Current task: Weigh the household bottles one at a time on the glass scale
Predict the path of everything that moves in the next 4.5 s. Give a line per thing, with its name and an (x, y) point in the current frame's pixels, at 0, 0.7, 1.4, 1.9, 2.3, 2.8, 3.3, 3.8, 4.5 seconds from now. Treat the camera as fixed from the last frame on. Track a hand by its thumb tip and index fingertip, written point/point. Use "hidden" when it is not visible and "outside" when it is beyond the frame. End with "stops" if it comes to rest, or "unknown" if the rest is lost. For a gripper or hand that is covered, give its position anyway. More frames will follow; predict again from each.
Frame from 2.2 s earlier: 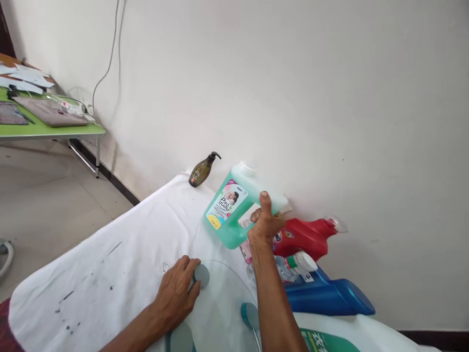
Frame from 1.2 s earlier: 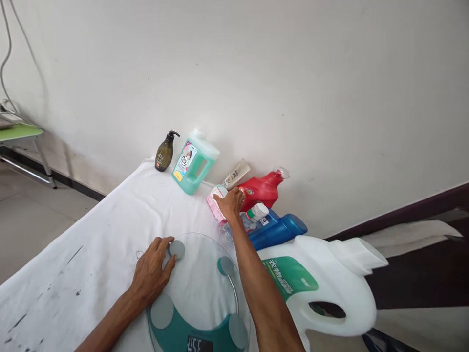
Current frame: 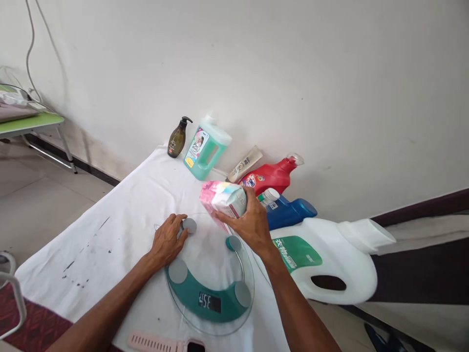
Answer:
pink and white wipes pack: (224, 199) (231, 262) (229, 258) (228, 259) (233, 262) (225, 256) (222, 212) (169, 168) (173, 168)
right hand: (213, 209)/(233, 190) (283, 269)/(272, 260) (281, 277)/(270, 274) (274, 274)/(267, 275) (254, 278)/(272, 255) (226, 269)/(238, 239) (216, 223)/(235, 209) (167, 173)/(180, 163) (180, 180)/(193, 171)

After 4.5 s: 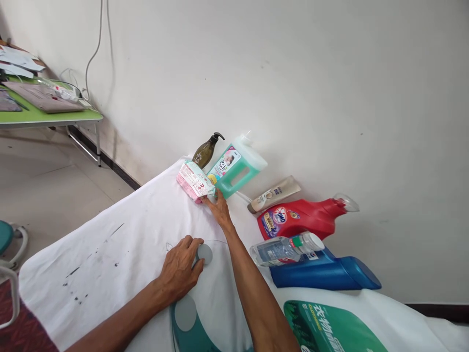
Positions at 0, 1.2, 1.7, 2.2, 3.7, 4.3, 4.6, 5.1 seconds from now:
pink and white wipes pack: (196, 182) (192, 178) (194, 179) (193, 172) stops
large white detergent jug with green label: (359, 325) (359, 325) (359, 325) (359, 325) outside (290, 295) (300, 295) (300, 295)

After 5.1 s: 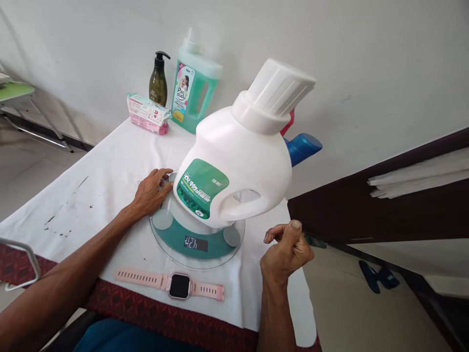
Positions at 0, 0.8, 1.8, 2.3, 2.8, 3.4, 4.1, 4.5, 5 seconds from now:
large white detergent jug with green label: (236, 163) (236, 163) (240, 167) (234, 167) (210, 126) (193, 97) stops
blue plastic bottle: (302, 149) (302, 149) (302, 149) (302, 149) (302, 149) (302, 149) (302, 149) (277, 161) (337, 175)
right hand: (296, 221)/(268, 237) (271, 219)/(253, 240) (265, 223)/(246, 221) (249, 194)/(249, 211) unknown

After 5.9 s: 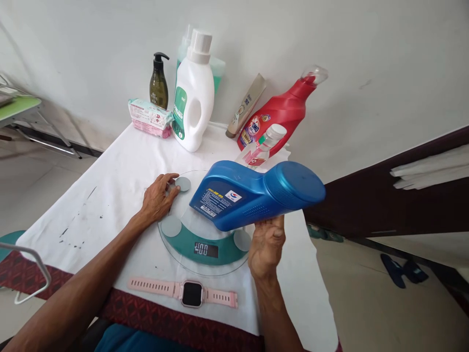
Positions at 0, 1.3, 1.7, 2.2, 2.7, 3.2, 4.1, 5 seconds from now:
blue plastic bottle: (249, 195) (253, 192) (253, 192) (253, 192) (248, 196) (257, 128) hidden (173, 124)
small clear bottle with white cap: (262, 149) (262, 149) (262, 149) (262, 149) (262, 149) (262, 149) (262, 149) (275, 149)
right hand: (272, 223)/(257, 199) (263, 213)/(248, 221) (263, 214)/(247, 221) (280, 227)/(255, 204) (230, 203)/(243, 191) (218, 128)/(253, 105) unknown

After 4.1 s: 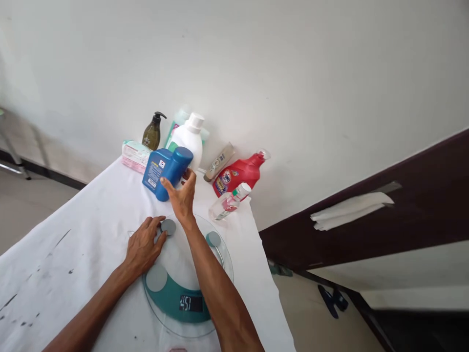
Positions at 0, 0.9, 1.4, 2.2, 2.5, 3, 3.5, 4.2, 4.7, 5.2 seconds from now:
small clear bottle with white cap: (229, 202) (247, 205) (225, 240) (219, 240) (219, 240) (219, 240) (219, 240) (216, 239) (212, 240) (208, 189)

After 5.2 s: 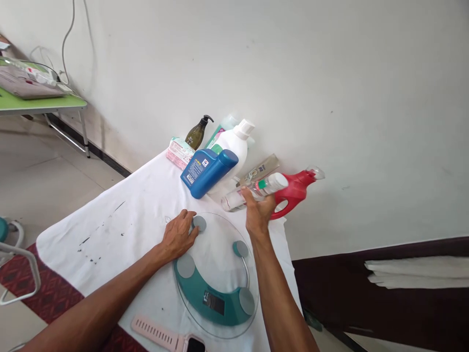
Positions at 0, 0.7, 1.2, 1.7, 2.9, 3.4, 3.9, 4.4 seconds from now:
small clear bottle with white cap: (252, 193) (244, 182) (249, 180) stops
red OMO detergent bottle: (292, 191) (292, 191) (292, 191) hidden (264, 245) (273, 243) stops
left hand: (195, 226)/(197, 217) (197, 224)/(198, 216) (203, 221)/(199, 215) (204, 222)/(198, 214) (199, 224)/(196, 213) (203, 225)/(197, 215) stops
right hand: (243, 185)/(252, 182) (237, 174)/(245, 173) (274, 187)/(294, 186) unknown

